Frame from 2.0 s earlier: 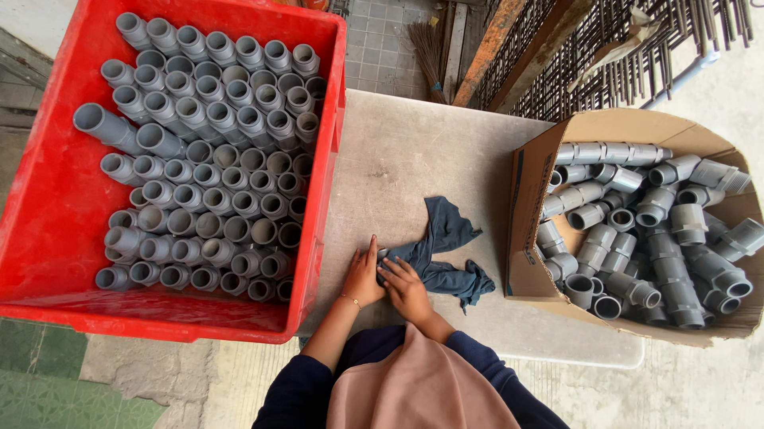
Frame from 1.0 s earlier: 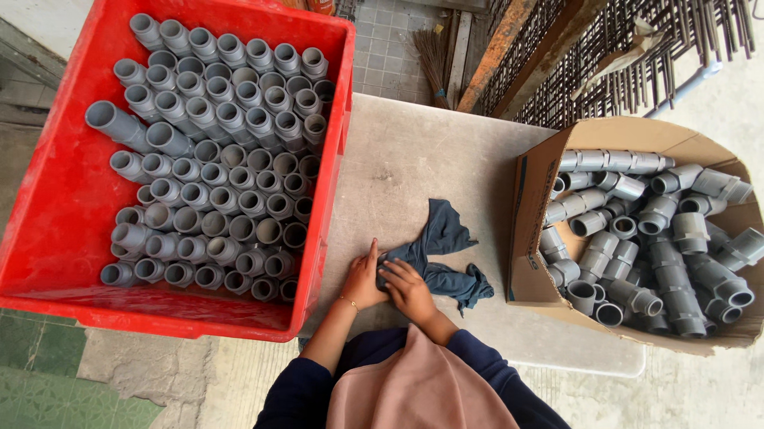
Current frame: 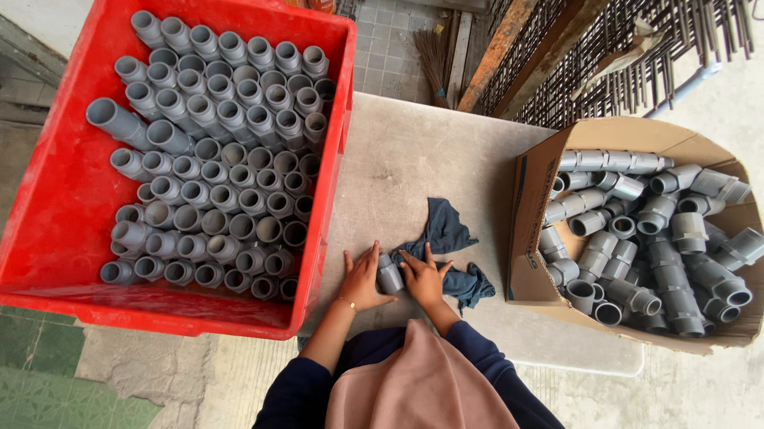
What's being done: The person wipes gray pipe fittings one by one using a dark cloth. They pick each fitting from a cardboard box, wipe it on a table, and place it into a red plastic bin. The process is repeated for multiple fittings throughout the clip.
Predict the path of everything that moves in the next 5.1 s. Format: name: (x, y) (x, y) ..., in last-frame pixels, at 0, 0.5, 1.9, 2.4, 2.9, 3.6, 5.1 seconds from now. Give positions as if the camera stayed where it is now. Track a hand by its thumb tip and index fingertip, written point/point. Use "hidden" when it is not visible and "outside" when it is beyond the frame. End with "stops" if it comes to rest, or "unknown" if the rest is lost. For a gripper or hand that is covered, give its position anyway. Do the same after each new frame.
gray pipe fitting: (389, 275) (391, 275) (393, 276) (391, 261) (333, 198) (194, 136) (210, 142)
left hand: (391, 301)/(377, 241) (395, 299)/(378, 241) (394, 300)/(383, 241) (397, 270)/(352, 237) (340, 242)/(279, 194) (150, 120)/(163, 137) (171, 146)/(180, 135)
right hand: (400, 263)/(398, 250) (402, 262)/(398, 251) (398, 266)/(394, 254) (410, 278)/(410, 247) (323, 222)/(333, 167) (168, 151)/(175, 115) (197, 151)/(199, 143)

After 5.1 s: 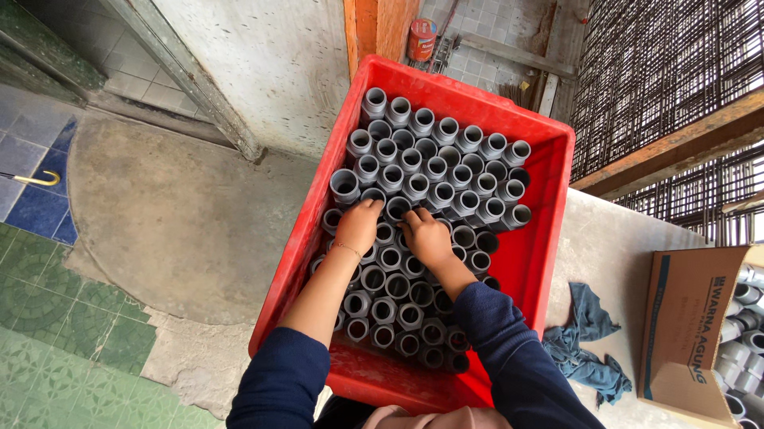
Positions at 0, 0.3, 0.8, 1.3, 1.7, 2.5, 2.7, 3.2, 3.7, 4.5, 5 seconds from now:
dark blue-gray cloth: (581, 343) (581, 343) (581, 343) (581, 343) (581, 343) (581, 343) (581, 343) (581, 343) (581, 343) (599, 348) (594, 348)
gray pipe fitting: (713, 386) (713, 386) (713, 386) (713, 386) (713, 386) (713, 386) (709, 389) (730, 386) (636, 347) (546, 355) (540, 357)
left hand: (373, 214)/(381, 204) (374, 215)/(381, 208) (389, 224)/(400, 202) (382, 243)/(396, 205) (471, 312)/(480, 267) (730, 392)/(745, 371) (714, 381)/(734, 375) (744, 409)/(758, 371) (660, 385)/(664, 331) (554, 380)/(552, 336) (556, 385)/(555, 338)
right hand: (401, 225)/(405, 218) (405, 224)/(408, 218) (426, 231)/(404, 213) (434, 249)/(409, 214) (509, 297)/(486, 261) outside (743, 415)/(760, 371) outside (680, 389)/(682, 329) (575, 369)/(568, 355) (581, 374)/(571, 359)

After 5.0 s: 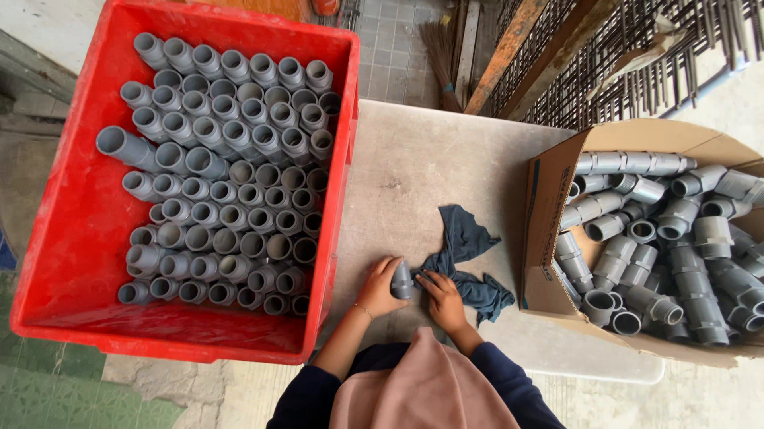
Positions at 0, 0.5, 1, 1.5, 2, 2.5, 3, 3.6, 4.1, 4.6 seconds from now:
left hand: (405, 303)/(403, 257) (405, 304)/(396, 249) (406, 299)/(400, 248) (404, 302)/(398, 252) stops
right hand: (428, 287)/(415, 275) (423, 295)/(409, 279) (422, 289)/(414, 271) (412, 288)/(406, 271) (419, 284)/(415, 267) (404, 294)/(395, 279) (417, 285)/(410, 268) (398, 284)/(389, 269) (416, 284)/(409, 266) (411, 273)/(405, 258)

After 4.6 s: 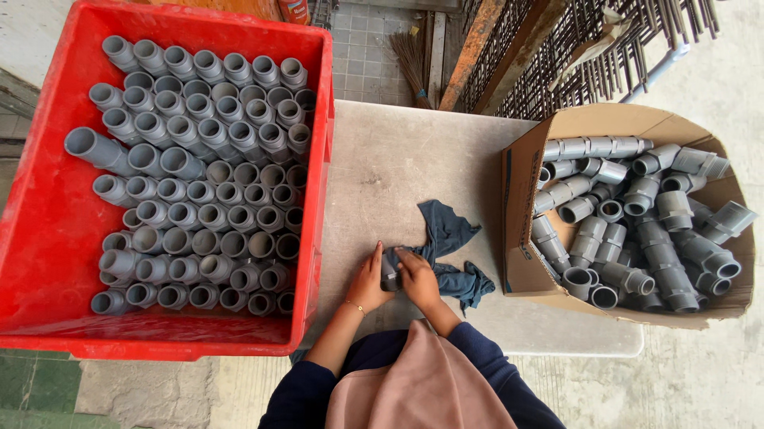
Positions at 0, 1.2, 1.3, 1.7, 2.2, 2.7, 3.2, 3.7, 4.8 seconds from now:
right hand: (398, 263)/(391, 248) (409, 271)/(405, 258) (405, 271)/(400, 256) (379, 263)/(371, 248) (394, 291)/(383, 278) (387, 289)/(389, 281) (396, 277)/(394, 260) (405, 275)/(396, 253) (416, 280)/(406, 264)

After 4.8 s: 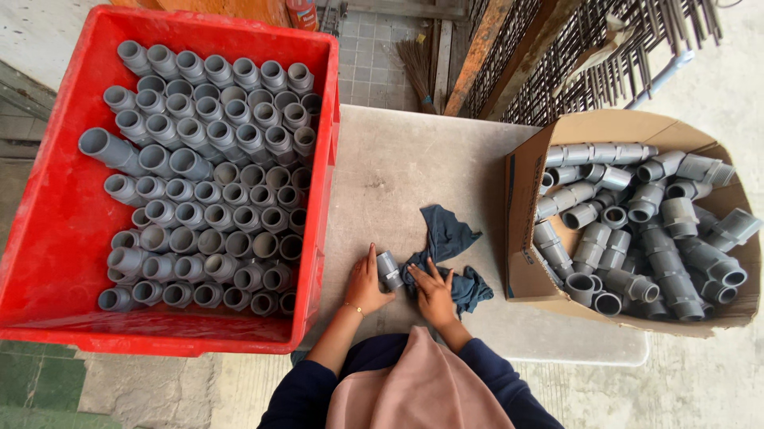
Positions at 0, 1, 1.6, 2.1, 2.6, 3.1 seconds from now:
dark blue-gray cloth: (446, 257) (444, 256) (438, 237) stops
gray pipe fitting: (389, 271) (389, 275) (401, 262) (228, 185) (186, 160) (189, 161)
left hand: (390, 295)/(372, 243) (392, 296)/(374, 244) (408, 289)/(402, 243) (202, 235)/(158, 165) (157, 179)/(156, 136) (169, 185)/(168, 145)
right hand: (416, 282)/(406, 266) (401, 284)/(391, 271) (407, 277)/(399, 230) (234, 210)/(226, 169) (194, 183)/(192, 145) (189, 182)/(188, 144)

